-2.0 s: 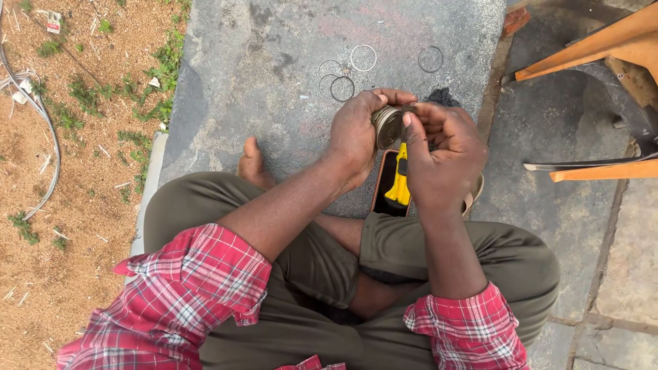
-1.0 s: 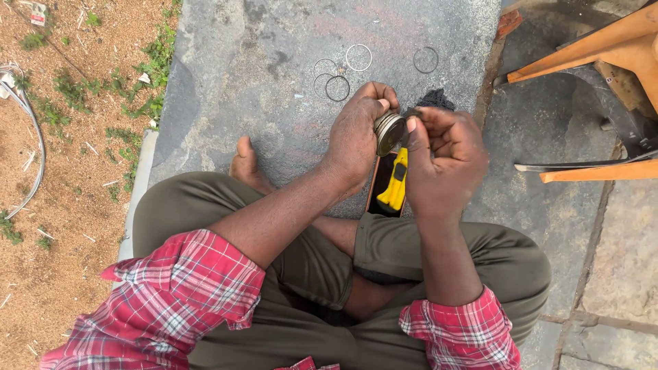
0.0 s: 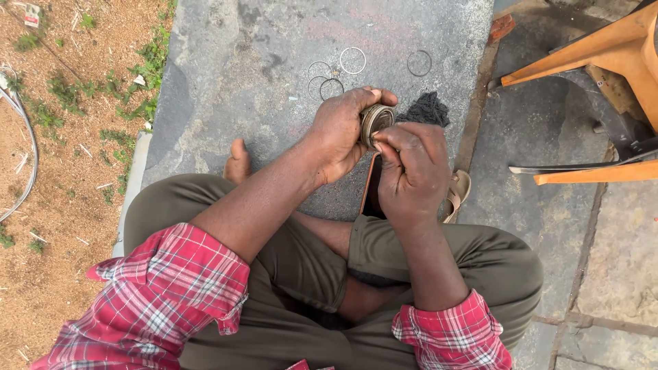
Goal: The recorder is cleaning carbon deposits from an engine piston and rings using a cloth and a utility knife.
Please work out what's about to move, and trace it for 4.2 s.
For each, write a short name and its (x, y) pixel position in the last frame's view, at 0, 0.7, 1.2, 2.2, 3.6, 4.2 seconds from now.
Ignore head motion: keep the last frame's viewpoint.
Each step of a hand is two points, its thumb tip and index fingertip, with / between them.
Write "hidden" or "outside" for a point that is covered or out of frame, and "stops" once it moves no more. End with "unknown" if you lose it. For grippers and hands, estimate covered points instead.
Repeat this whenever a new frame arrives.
metal engine piston: (377, 125) (378, 131) (378, 130) (377, 128) (365, 120) (365, 116)
yellow utility knife: hidden (405, 158) (377, 199) (372, 190) (382, 208) (374, 215)
left hand: (368, 91)/(393, 104) (373, 99)/(397, 110) (374, 98)/(397, 109) (373, 97)/(394, 107) (357, 89)/(374, 95) (361, 85)/(375, 92)
right hand: (374, 140)/(381, 136) (394, 122)/(397, 115) (388, 130)/(392, 124) (383, 128)/(389, 123) (379, 134)/(384, 127) (370, 138)/(374, 135)

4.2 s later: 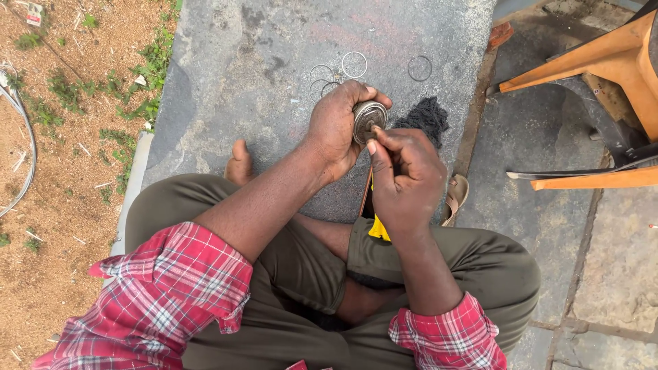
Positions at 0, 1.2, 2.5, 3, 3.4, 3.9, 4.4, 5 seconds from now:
metal engine piston: (369, 121) (368, 124) (372, 131) (372, 132) (376, 133) (375, 132) (369, 129) (369, 126)
yellow utility knife: (377, 218) hidden (379, 217) (408, 193) (420, 167) (422, 165) (421, 164) (414, 165)
left hand: (366, 90)/(380, 98) (364, 93)/(379, 101) (368, 102)/(383, 109) (371, 92)/(382, 105) (379, 90)/(389, 106) (379, 89)/(389, 109) (369, 80)/(380, 104) (369, 78)/(376, 96)
right hand: (375, 143)/(378, 139) (374, 140)/(380, 140) (377, 141)/(383, 141) (400, 140)/(411, 119) (393, 141)/(398, 133) (392, 138)/(399, 130) (392, 139)/(396, 132) (384, 143)/(389, 137)

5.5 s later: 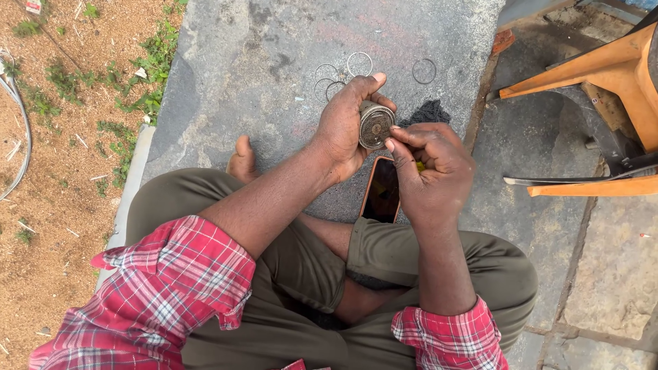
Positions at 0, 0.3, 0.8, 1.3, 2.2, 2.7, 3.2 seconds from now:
yellow utility knife: (419, 165) (419, 168) (427, 181) (423, 171) (413, 169) (406, 192) (406, 188)
left hand: (376, 77)/(382, 95) (377, 78)/(383, 96) (371, 79)/(380, 100) (366, 78)/(375, 94) (365, 75)/(374, 88) (380, 94)/(388, 109) (383, 100)/(392, 112)
right hand: (390, 140)/(396, 134) (387, 144)/(393, 141) (384, 142)/(390, 139) (390, 140)/(396, 136) (391, 139)/(399, 135) (404, 135)/(408, 126) (405, 129)/(411, 124)

